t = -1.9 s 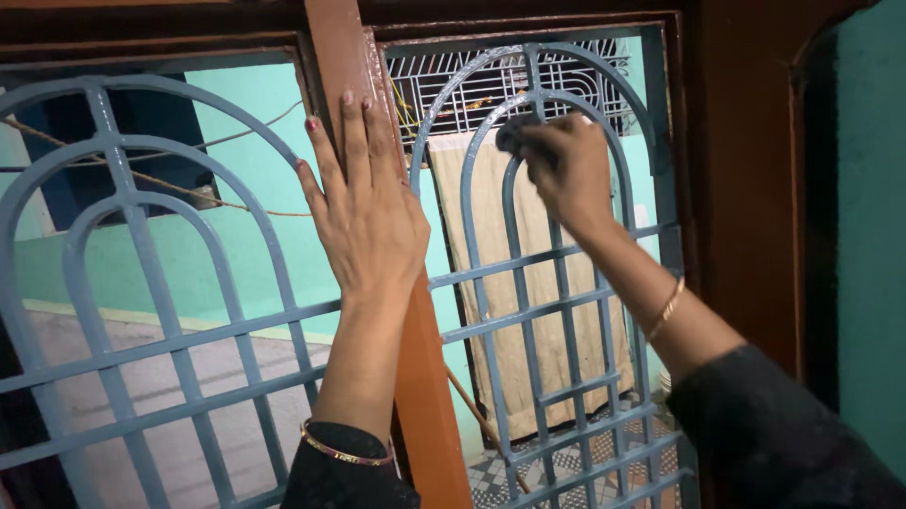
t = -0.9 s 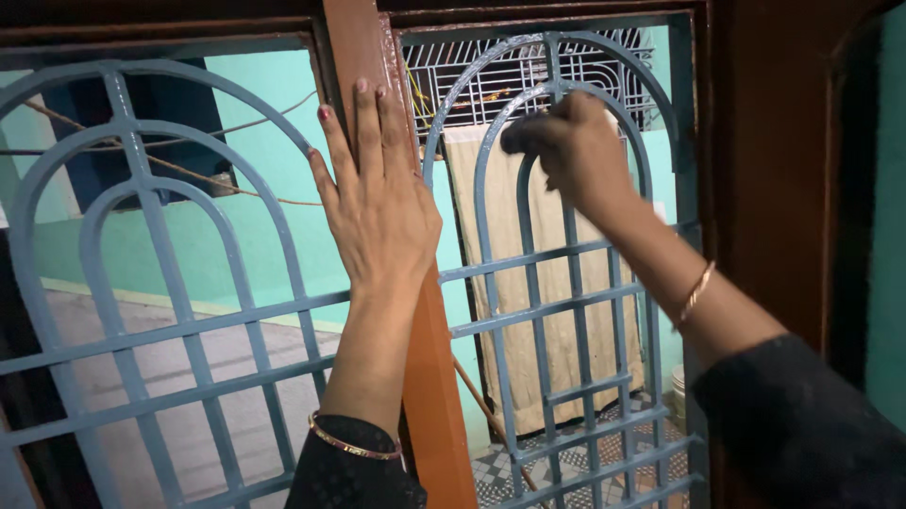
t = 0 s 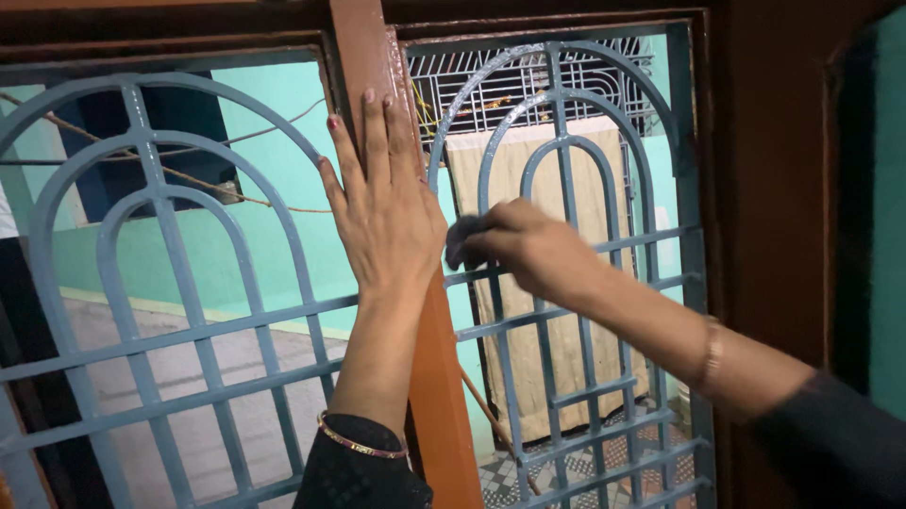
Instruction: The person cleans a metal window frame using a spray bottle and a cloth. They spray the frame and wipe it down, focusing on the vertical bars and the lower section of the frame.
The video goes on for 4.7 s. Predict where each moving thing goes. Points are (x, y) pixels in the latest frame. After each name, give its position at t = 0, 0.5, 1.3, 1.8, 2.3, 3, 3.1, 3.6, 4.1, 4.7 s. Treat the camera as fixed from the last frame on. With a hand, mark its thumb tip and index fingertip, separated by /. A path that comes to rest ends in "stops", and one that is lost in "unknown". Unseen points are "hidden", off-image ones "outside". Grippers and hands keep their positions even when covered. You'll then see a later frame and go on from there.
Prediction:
dark grey cloth: (466, 240) (471, 204) (476, 170) (447, 142) (441, 149) (468, 107) (486, 84) (491, 76) (493, 74) (450, 73)
right hand: (503, 252)/(475, 243) (492, 228)/(462, 209) (499, 200)/(467, 177) (460, 151)/(440, 130) (451, 149)/(435, 134) (474, 122)/(460, 93) (492, 86)/(479, 58) (498, 67)/(490, 34) (496, 64)/(492, 37) (453, 81)/(441, 59)

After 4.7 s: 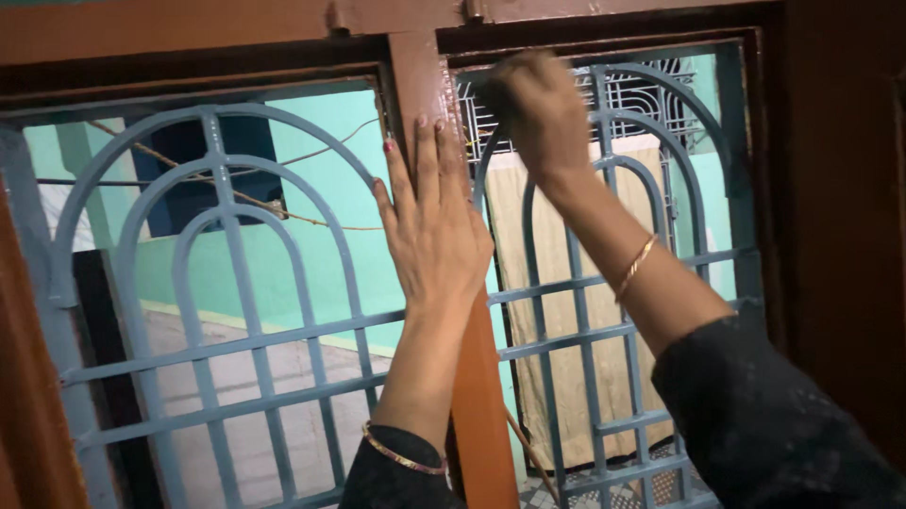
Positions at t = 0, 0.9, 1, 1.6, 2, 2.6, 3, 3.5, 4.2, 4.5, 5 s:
dark grey cloth: (494, 99) (483, 139) (481, 165) (489, 221) (524, 158) (548, 125) (510, 219) (508, 224) (507, 230) (530, 140) (521, 132)
left hand: (462, 207)/(443, 126) (462, 203)/(437, 124) (461, 201)/(437, 124) (456, 206)/(436, 129) (453, 206)/(434, 129) (453, 200)/(434, 125) (453, 197)/(433, 123) (449, 199)/(426, 122) (453, 201)/(430, 125) (453, 200)/(432, 124) (446, 200)/(424, 124)
right hand: (497, 106)/(487, 86) (498, 167)/(485, 129) (494, 189)/(483, 157) (504, 259)/(486, 237) (540, 186)/(520, 172) (557, 143)/(533, 133) (522, 230)/(516, 230) (492, 270)/(512, 259) (500, 225)/(516, 227) (512, 169)/(520, 166) (521, 157)/(516, 118)

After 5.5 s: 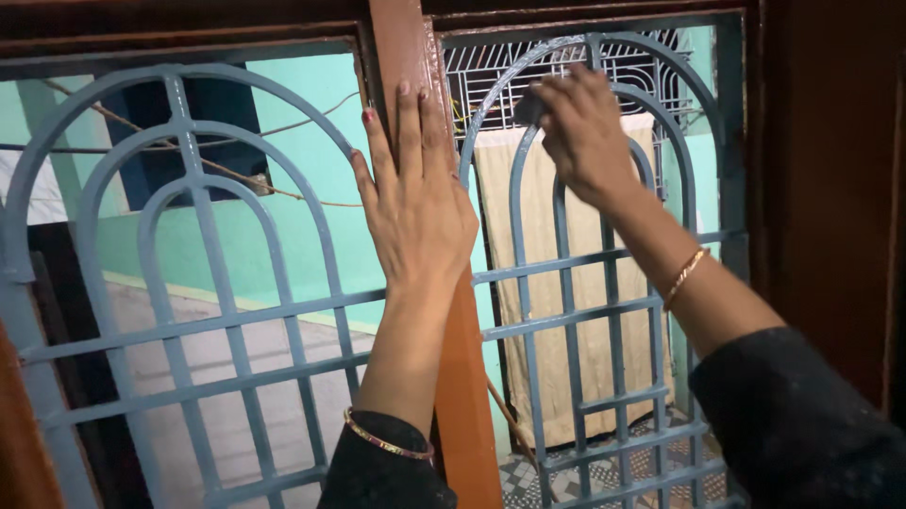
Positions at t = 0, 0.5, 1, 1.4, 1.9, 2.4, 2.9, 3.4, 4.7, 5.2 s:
dark grey cloth: (532, 106) (563, 99) (550, 192) hidden hidden hidden (579, 131) (573, 196) (600, 155) (594, 154)
right hand: (545, 125)/(533, 88) (571, 101)/(559, 86) (567, 171)/(537, 156) (524, 227)/(553, 224) (531, 233)/(564, 231) (530, 250)/(559, 241) (585, 114)/(598, 116) (597, 194)/(586, 128) (594, 148)/(597, 113) (592, 146)/(590, 117)

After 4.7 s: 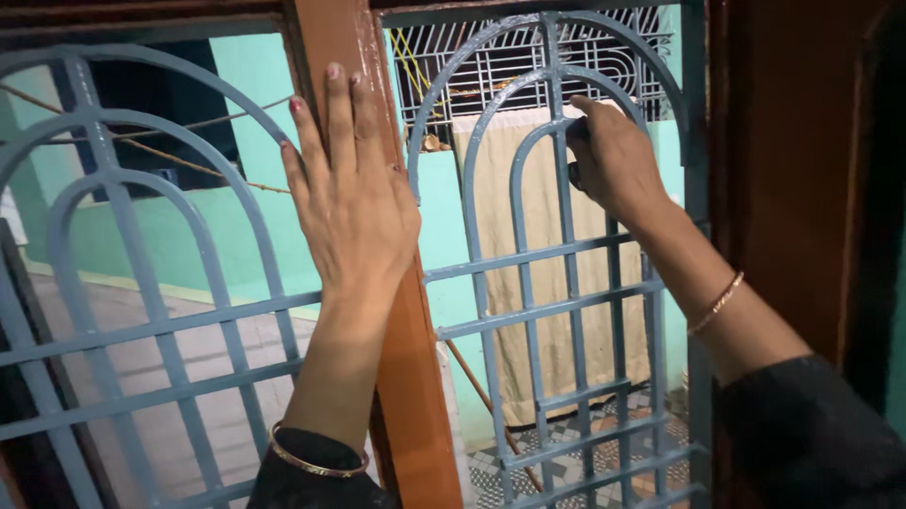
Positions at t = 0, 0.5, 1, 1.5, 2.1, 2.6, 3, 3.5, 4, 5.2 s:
dark grey cloth: (576, 144) (570, 143) (605, 103) (620, 185) (621, 183) (660, 144) (550, 207) (443, 190) (357, 20) (362, 37)
left hand: (391, 172)/(356, 83) (390, 175)/(355, 86) (386, 177)/(352, 88) (388, 179)/(353, 93) (388, 178)/(356, 93) (394, 178)/(365, 89) (409, 174)/(378, 83) (459, 230)/(446, 166) (378, 66)/(391, 31) (387, 102)/(375, 58)
right hand: (570, 136)/(572, 98) (568, 134)/(565, 102) (612, 118)/(609, 87) (625, 188)/(635, 155) (623, 184)/(633, 149) (675, 144)/(684, 106) (581, 221)/(544, 196) (497, 172)/(482, 139) (539, 212)/(566, 195) (548, 212)/(577, 209)

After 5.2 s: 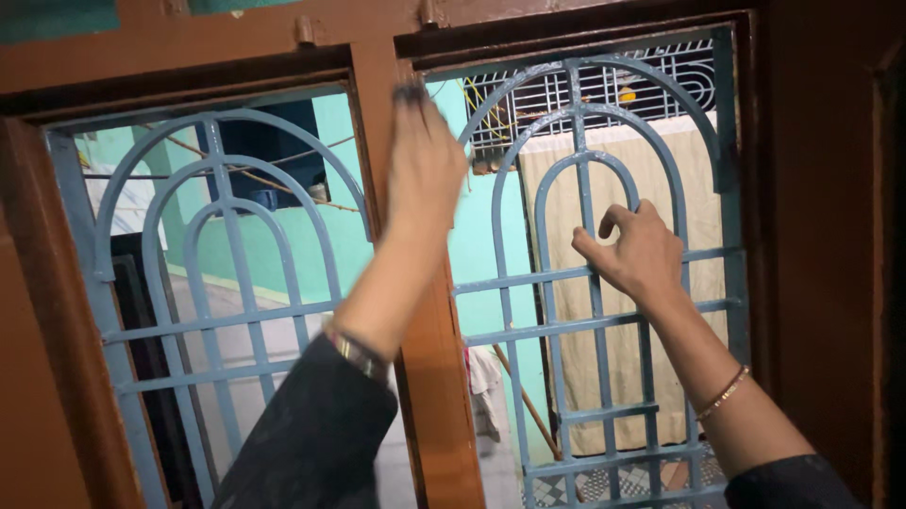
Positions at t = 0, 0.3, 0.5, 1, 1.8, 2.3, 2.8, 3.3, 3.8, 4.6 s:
dark grey cloth: (413, 102) (453, 196) (433, 96) (467, 207) (464, 206) (455, 165) (469, 267) (472, 347) (480, 400) (465, 303)
left hand: (433, 149)/(423, 116) (438, 200)/(432, 169) (437, 122)/(428, 85) (451, 224)/(446, 185) (459, 240)/(452, 230) (461, 196)/(457, 189) (458, 283)/(450, 266) (460, 377)/(456, 363) (476, 442)/(470, 412) (453, 334)/(448, 311)
right hand: (577, 237)/(608, 235) (579, 238)/(610, 237) (580, 239)/(610, 239) (583, 240)/(614, 238) (584, 244)/(615, 246) (583, 249)/(614, 250) (582, 250)/(613, 251) (582, 250)/(613, 253) (570, 340)/(591, 299) (567, 346)/(579, 327)

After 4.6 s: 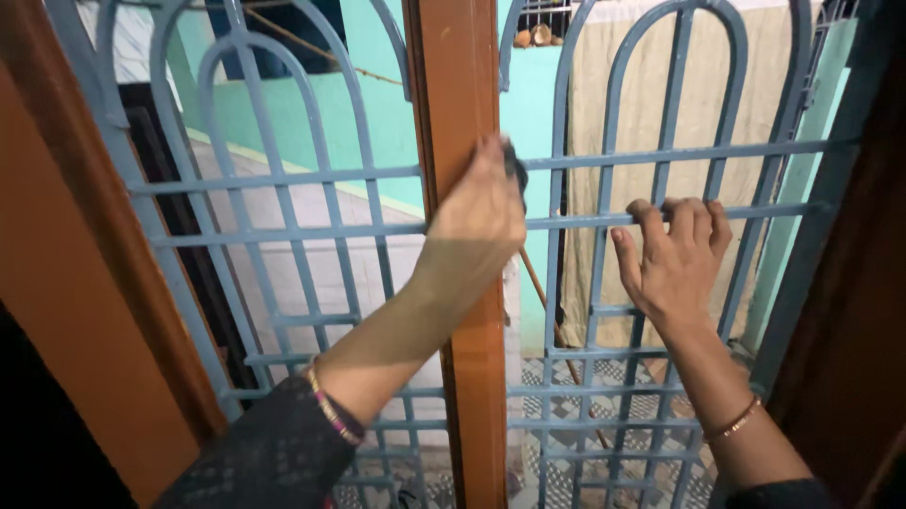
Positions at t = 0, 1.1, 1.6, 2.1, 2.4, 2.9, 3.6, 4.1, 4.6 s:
dark grey cloth: (512, 170) (496, 249) (509, 229) (518, 350) outside outside outside outside outside
left hand: (495, 205)/(491, 177) (450, 297)/(414, 265) (462, 300)/(410, 275) (455, 344)/(412, 316) outside outside outside outside outside
right hand: (618, 228)/(635, 209) (531, 289)/(505, 240) (535, 279)/(519, 222) (540, 386)/(535, 345) outside/(541, 507) outside outside outside/(669, 502) outside/(670, 492)

